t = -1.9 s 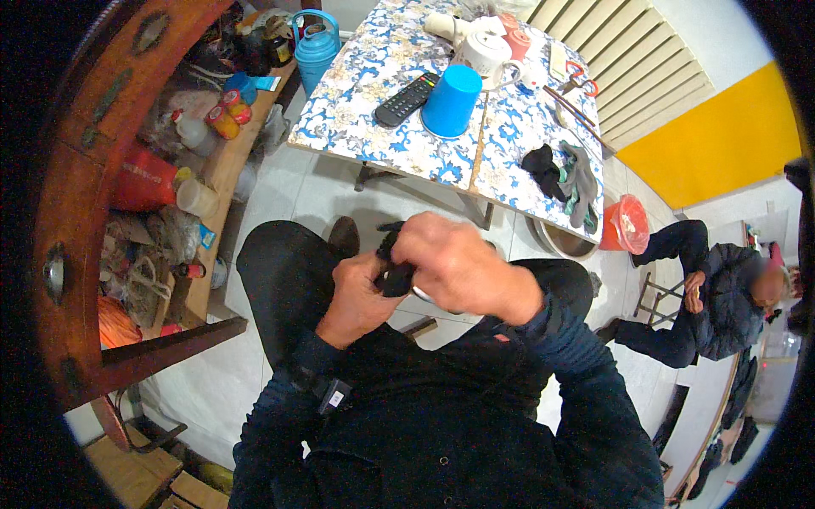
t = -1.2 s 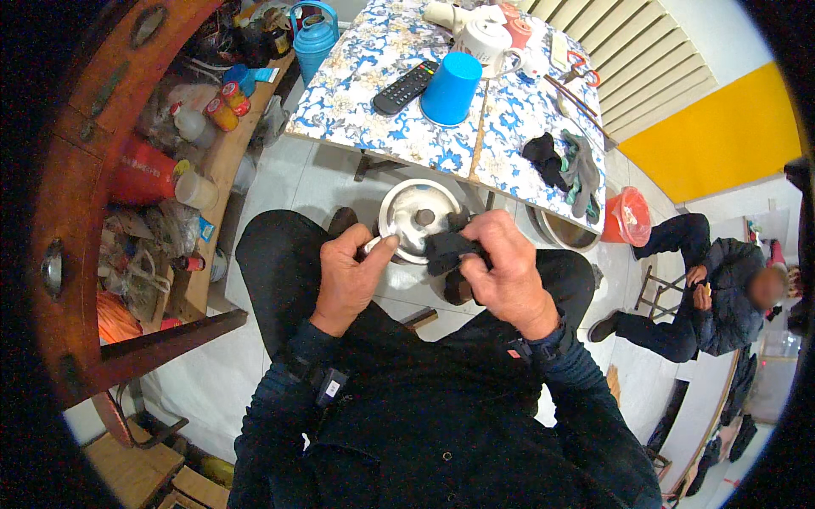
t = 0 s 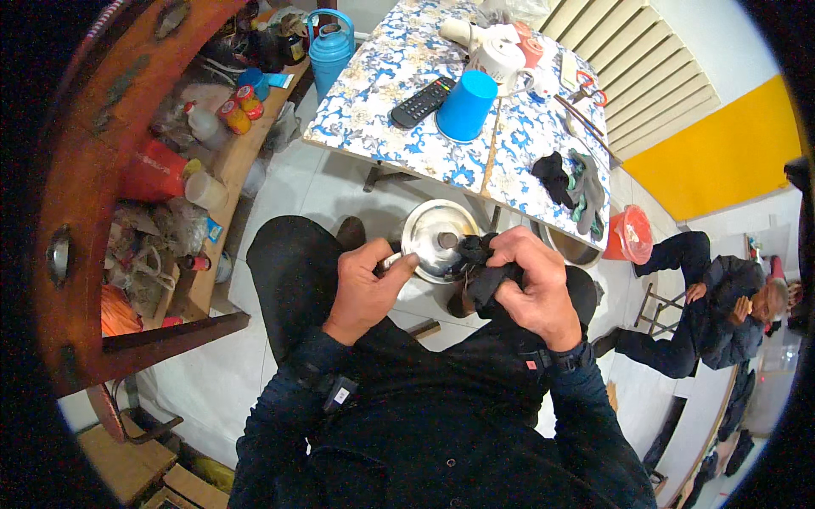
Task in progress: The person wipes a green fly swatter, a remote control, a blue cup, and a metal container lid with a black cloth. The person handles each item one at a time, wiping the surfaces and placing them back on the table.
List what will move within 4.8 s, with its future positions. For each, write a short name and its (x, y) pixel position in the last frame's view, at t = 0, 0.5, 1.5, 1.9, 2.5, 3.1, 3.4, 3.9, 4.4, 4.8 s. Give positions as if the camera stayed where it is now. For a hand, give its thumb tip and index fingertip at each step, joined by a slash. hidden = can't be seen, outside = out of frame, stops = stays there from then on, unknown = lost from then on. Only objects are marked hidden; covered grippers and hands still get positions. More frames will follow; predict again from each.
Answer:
stainless steel mug with lid: (441, 241) (446, 196) (489, 162) (495, 156) (494, 166) (483, 174) (474, 183) (487, 172) (497, 164) (493, 167)
black wiping cloth: (485, 271) (515, 242) (491, 186) (454, 194) (546, 198) (453, 147) (449, 155) (461, 140) (500, 103) (561, 174)
left hand: (413, 259)/(387, 274) (409, 219)/(386, 246) (473, 199)/(467, 200) (473, 207)/(466, 197) (477, 196)/(464, 206) (486, 194)/(474, 203) (489, 199)/(471, 209) (483, 193)/(470, 210) (480, 190)/(454, 210) (475, 189)/(464, 204)
right hand: (504, 280)/(497, 263) (538, 261)/(539, 242) (519, 205)/(505, 183) (482, 207)/(472, 188) (566, 218)/(560, 198) (485, 140)/(479, 120) (481, 156)/(472, 137) (486, 139)/(481, 118) (521, 106)/(521, 88) (572, 181)/(577, 174)

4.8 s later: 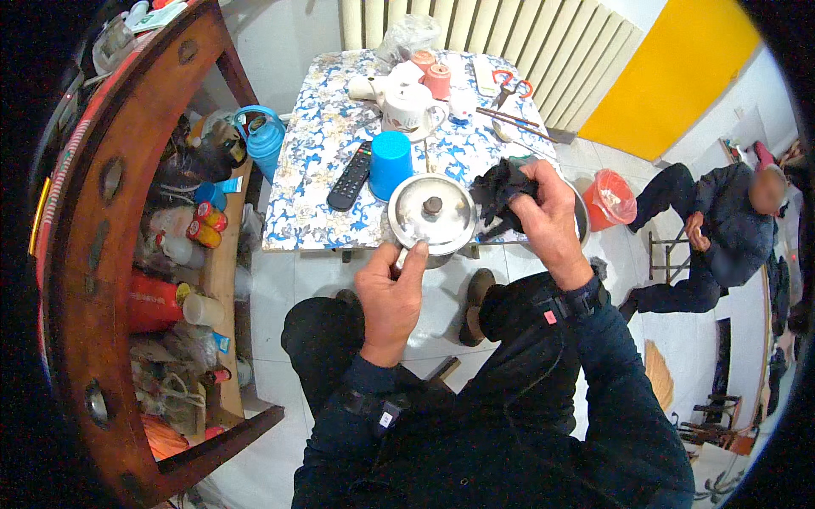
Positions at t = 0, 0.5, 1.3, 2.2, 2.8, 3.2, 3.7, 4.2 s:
stainless steel mug with lid: (432, 218) (430, 219) (436, 226) (434, 216) (313, 230) stops
black wiping cloth: (502, 193) (459, 192) (397, 223) (464, 274) (442, 260) (348, 248) (342, 251) (347, 240)
left hand: (422, 245)/(419, 261) (423, 248)/(418, 268) (432, 242)/(423, 257) (421, 242)/(409, 274) (264, 269)/(280, 287) (271, 273)/(285, 276) (276, 268)/(293, 281) (276, 267)/(294, 292)
right hand: (514, 195)/(516, 187) (484, 196)/(468, 175) (408, 201)/(390, 203) (484, 291)/(471, 278) (467, 260)/(455, 243) (366, 274)/(352, 255) (344, 313)/(342, 299) (364, 252)/(359, 234)

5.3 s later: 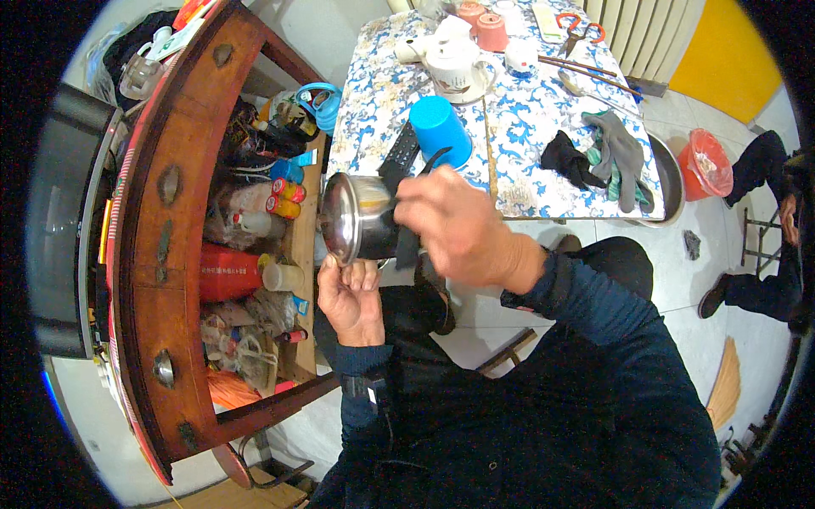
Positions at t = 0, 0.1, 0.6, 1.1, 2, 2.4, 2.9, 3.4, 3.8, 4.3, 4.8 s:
stainless steel mug with lid: (371, 218) (383, 223) (391, 226) (424, 244) (423, 223) (426, 203) (427, 178) (427, 170) (425, 171) (442, 182) (450, 167)
black wiping cloth: (409, 223) (419, 202) (438, 196) (453, 197) (480, 206) (508, 180) (469, 210) (470, 203) (467, 199) (506, 163) (503, 161)
left hand: (327, 257)/(340, 278) (330, 260)/(341, 279) (333, 263)/(351, 256) (372, 272)/(385, 264) (365, 249)/(368, 266) (374, 230)/(383, 251) (408, 204)/(418, 240) (418, 206)/(440, 220) (412, 208)/(433, 223) (397, 192)/(394, 226) (400, 168)/(400, 196)
right hand: (433, 225)/(410, 218) (441, 195)/(422, 184) (452, 194)/(433, 179) (465, 191)/(440, 181) (491, 201)/(475, 188) (522, 179)/(509, 161) (472, 237)/(466, 219) (477, 223)/(465, 203) (489, 198)/(481, 179) (525, 163)/(513, 140) (518, 153)/(492, 116)

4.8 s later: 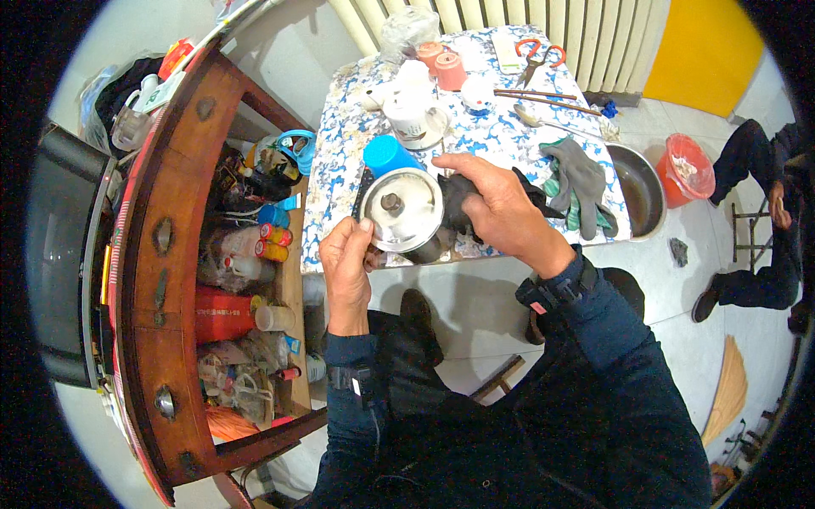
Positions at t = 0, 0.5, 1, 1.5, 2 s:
stainless steel mug with lid: (407, 215) (408, 215) (405, 213) (395, 223) (391, 226)
black wiping cloth: (457, 205) (458, 215) (452, 216) (440, 242) (443, 236)
left hand: (364, 219)/(366, 245) (357, 219)/(364, 220) (352, 240)/(360, 245) (339, 254)/(370, 253) (345, 253)/(367, 255)
right hand: (473, 196)/(442, 163) (472, 209)/(438, 171) (467, 209)/(433, 171) (454, 240)/(428, 192) (462, 232)/(431, 179)

